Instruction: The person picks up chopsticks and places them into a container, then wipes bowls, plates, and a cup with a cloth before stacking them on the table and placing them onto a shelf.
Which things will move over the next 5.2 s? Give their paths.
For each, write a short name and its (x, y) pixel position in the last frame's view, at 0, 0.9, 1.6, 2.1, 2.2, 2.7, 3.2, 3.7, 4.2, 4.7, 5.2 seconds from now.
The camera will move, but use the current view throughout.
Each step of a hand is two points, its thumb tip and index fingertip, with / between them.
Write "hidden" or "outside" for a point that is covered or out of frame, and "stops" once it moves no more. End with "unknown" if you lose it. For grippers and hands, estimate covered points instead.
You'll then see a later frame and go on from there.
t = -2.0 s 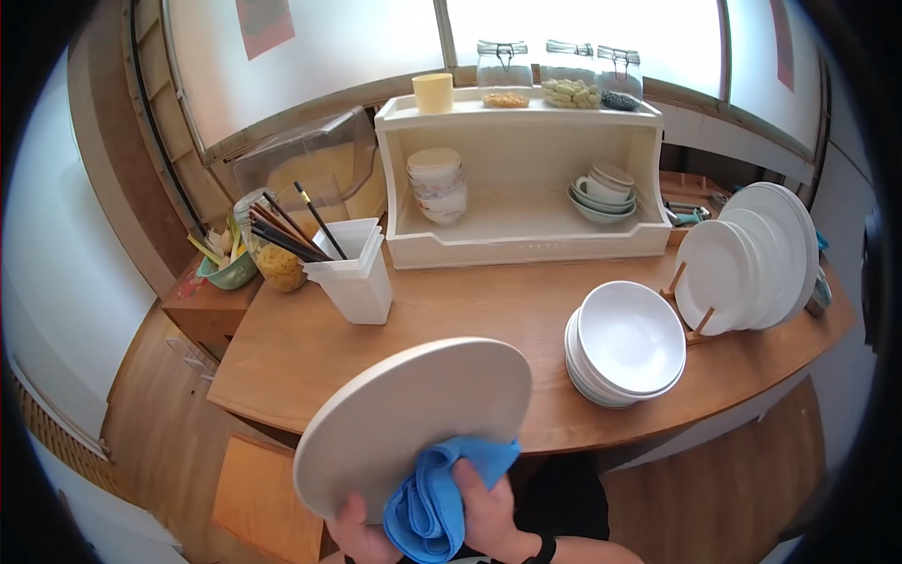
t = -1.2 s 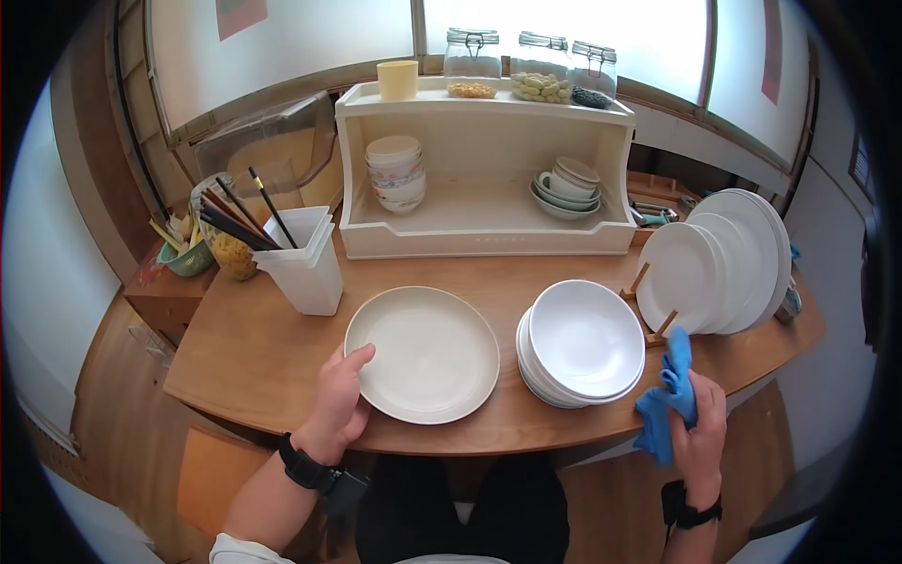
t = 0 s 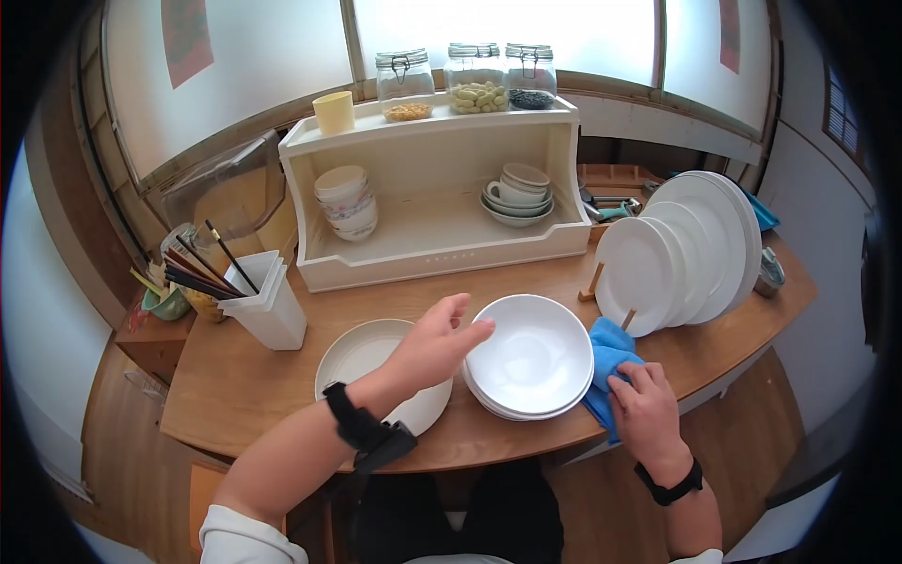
beige plate: (381, 375) (381, 375) (381, 375) (381, 375) (381, 375) (381, 375) (381, 375) (380, 408) (418, 303) (436, 230) (441, 246)
stack of white shallow bowls: (528, 357) (531, 356) (488, 335) (373, 359) (376, 361) (372, 363) (373, 364) (376, 361) (413, 246) (428, 187) (433, 207)
left hand: (485, 321)/(465, 301) (496, 314)/(499, 323) (439, 300)/(450, 315) (324, 332)/(345, 343) (329, 334)/(348, 346) (320, 342)/(339, 354) (303, 374)/(320, 371) (304, 364)/(336, 370) (342, 240)/(375, 258) (380, 175)/(389, 197) (389, 194)/(399, 214)
right hand: (616, 396)/(616, 378) (581, 370)/(580, 352) (524, 337)/(520, 325) (386, 352)/(396, 342) (387, 353)/(397, 343) (387, 357)/(400, 349) (421, 322)/(434, 321) (404, 319)/(413, 338) (445, 200)/(450, 234) (446, 159)/(452, 184) (446, 179)/(453, 201)

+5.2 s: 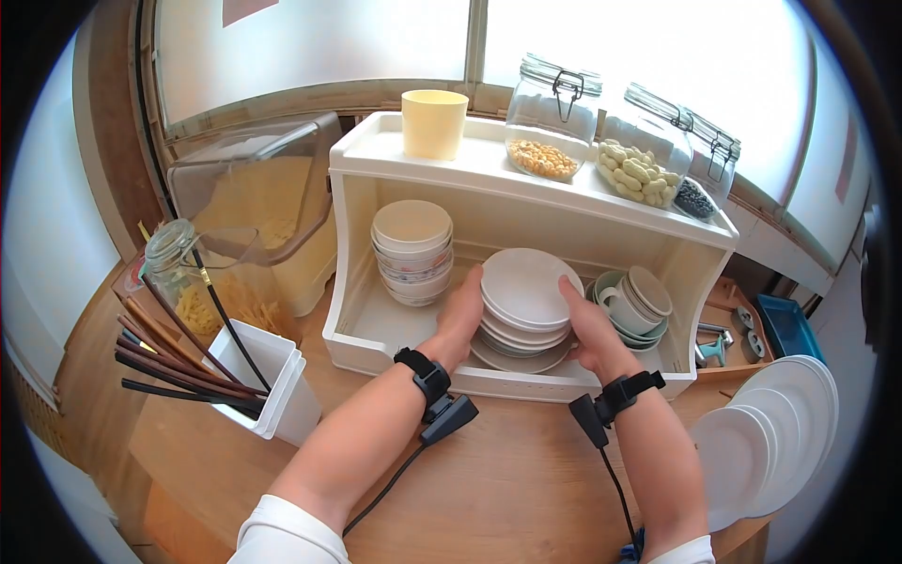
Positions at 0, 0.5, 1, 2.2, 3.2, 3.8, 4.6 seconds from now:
beige plate: (521, 352) (523, 346) (512, 333) stops
stack of teal bowls: (627, 327) (627, 327) (627, 327) (627, 327) (647, 339) (518, 517) (485, 531)
small white bowl with green stripes: (647, 293) (647, 293) (647, 293) (647, 293) (663, 294) (558, 474) (517, 496)
white cup with handle: (631, 310) (631, 310) (631, 310) (631, 310) (653, 322) (530, 519) (488, 544)
left hand: (477, 266)/(478, 285) (478, 275)/(459, 289) (484, 563)/(496, 528) (624, 510)/(615, 452) (658, 292)/(603, 285) (499, 481)/(468, 432) (449, 490)/(427, 445)
right hand: (563, 276)/(554, 295) (574, 276)/(569, 297) (640, 453)/(645, 419) (691, 307)/(690, 321) (677, 280)/(665, 293) (579, 487)/(569, 462) (531, 518)/(525, 491)

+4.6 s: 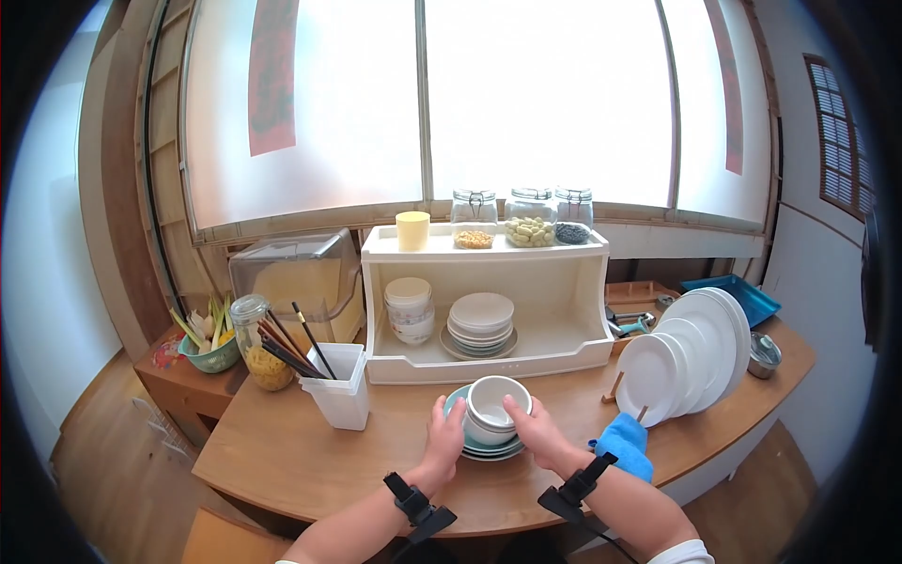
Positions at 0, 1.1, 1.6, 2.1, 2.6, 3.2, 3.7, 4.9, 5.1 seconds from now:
blue cloth: (623, 448) (610, 462) (612, 466) (530, 446) (499, 468) (478, 491) (511, 506) (500, 520) (495, 520)
small white bowl with green stripes: (499, 402) (500, 400) (499, 402) (531, 480) (509, 499) (515, 521) (496, 529) (462, 530) (455, 528)
left hand: (460, 401)/(442, 397) (486, 396)/(472, 389) (476, 389)/(479, 377) (531, 511)/(530, 469) (527, 538)/(532, 507) outside/(522, 554) outside/(509, 546) outside/(460, 522) outside/(472, 511)
right hand: (506, 397)/(503, 401) (606, 487)/(626, 445) (617, 475)/(628, 457) (526, 488)/(528, 449) (521, 468)/(500, 444) (498, 506)/(496, 472) (496, 524)/(481, 520) (494, 519)/(496, 501) (491, 522)/(493, 501)

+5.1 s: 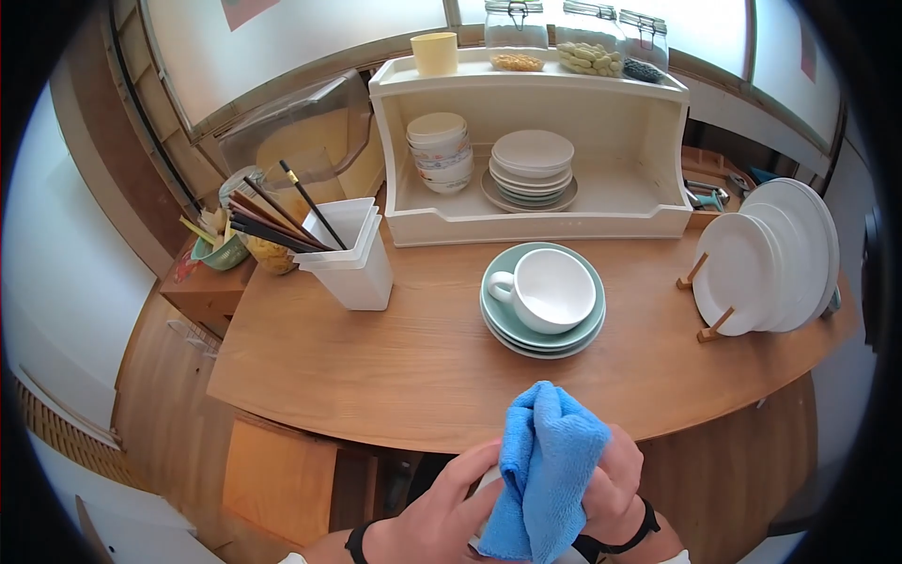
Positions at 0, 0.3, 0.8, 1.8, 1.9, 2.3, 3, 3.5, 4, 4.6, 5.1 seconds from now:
blue cloth: (547, 468) (496, 448) (553, 446) (615, 460) (587, 446) (524, 469) (506, 509) (563, 462) (520, 552) (596, 444) (537, 428)
small white bowl with green stripes: (489, 501) (528, 518) (543, 519) (541, 535) (558, 526) (446, 448) (474, 467) (453, 453) (483, 501) (445, 498) (505, 503)
left hand: outside/(517, 464) outside/(499, 534) outside/(522, 538) outside/(555, 560) outside/(556, 545) (363, 476)/(416, 382) (500, 523)/(463, 431) (403, 466)/(429, 396) outside/(480, 461) outside/(381, 450) (508, 535)/(500, 471)
right hand: (542, 473)/(549, 446) (507, 491)/(511, 452) (489, 434)/(498, 375) (574, 429)/(570, 405) (552, 422)/(551, 391) (387, 358)/(401, 301) (476, 501)/(468, 470) (582, 493)/(573, 454) (537, 562)/(498, 547) (581, 492)/(587, 408) (531, 477)/(556, 437)

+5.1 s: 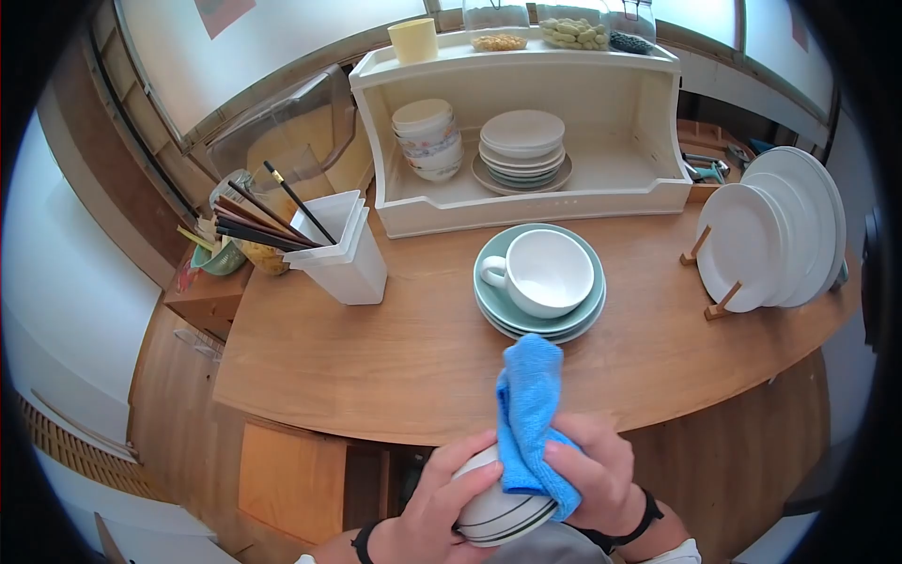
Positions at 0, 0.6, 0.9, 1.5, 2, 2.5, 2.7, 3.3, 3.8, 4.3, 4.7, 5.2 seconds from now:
blue cloth: (533, 420) (536, 410) (521, 392) (555, 442) (568, 435) (570, 431) (571, 434) (590, 437) (623, 427) (644, 347) (651, 352) (651, 382)
small white bowl with green stripes: (500, 501) (498, 495) (511, 476) (430, 361) (433, 327) (412, 327) stops
white cup with handle: (548, 274) (548, 274) (548, 274) (548, 274) (548, 274) (548, 274) (548, 274) (550, 274) (543, 255) (647, 422) (626, 462) (597, 511)
left hand: (506, 534)/(490, 469) (502, 516)/(491, 484) (498, 519)/(490, 488) (398, 343)/(401, 323) (415, 315)/(416, 299) (424, 330)/(400, 281) (502, 279)/(481, 229) (529, 265)/(495, 268) (509, 240)/(490, 243) (615, 502)/(651, 456) (624, 515)/(656, 469) outside/(606, 556)
right hand: (530, 472)/(552, 429) (505, 471)/(537, 440) (533, 452)/(516, 412) (568, 451)/(568, 408) (582, 461)/(572, 443) (583, 464)/(572, 441) (585, 469)/(575, 449) (604, 469)/(594, 457) (635, 460)/(627, 445) (634, 426)/(645, 352) (630, 431)/(656, 371) (611, 425)/(611, 378)

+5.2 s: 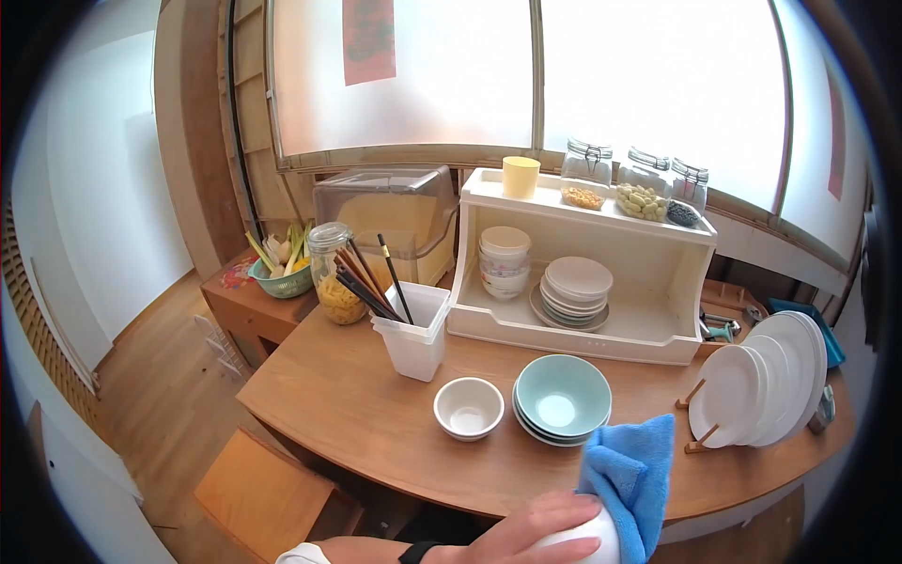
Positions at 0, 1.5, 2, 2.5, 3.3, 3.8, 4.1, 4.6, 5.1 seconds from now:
blue cloth: (629, 479) (522, 485) (560, 473) (594, 486) (568, 504) (580, 559) (609, 521) outside (644, 483)
white cup with handle: (581, 540) (576, 528) (565, 525) (536, 531) (517, 506) (546, 536) (524, 485) (535, 521) (508, 487)
left hand: outside/(594, 543) outside/(570, 539) outside/(555, 559) outside/(537, 539) (521, 544)/(503, 473) outside/(546, 519) (502, 487)/(503, 449) outside/(538, 490) (491, 482)/(492, 450)
right hand: (593, 504)/(599, 474) (565, 518)/(589, 472) (562, 511)/(575, 466) (566, 509)/(568, 465) (533, 535)/(557, 507) outside/(538, 534) (605, 551)/(599, 500) outside/(507, 541) (571, 556)/(576, 519)

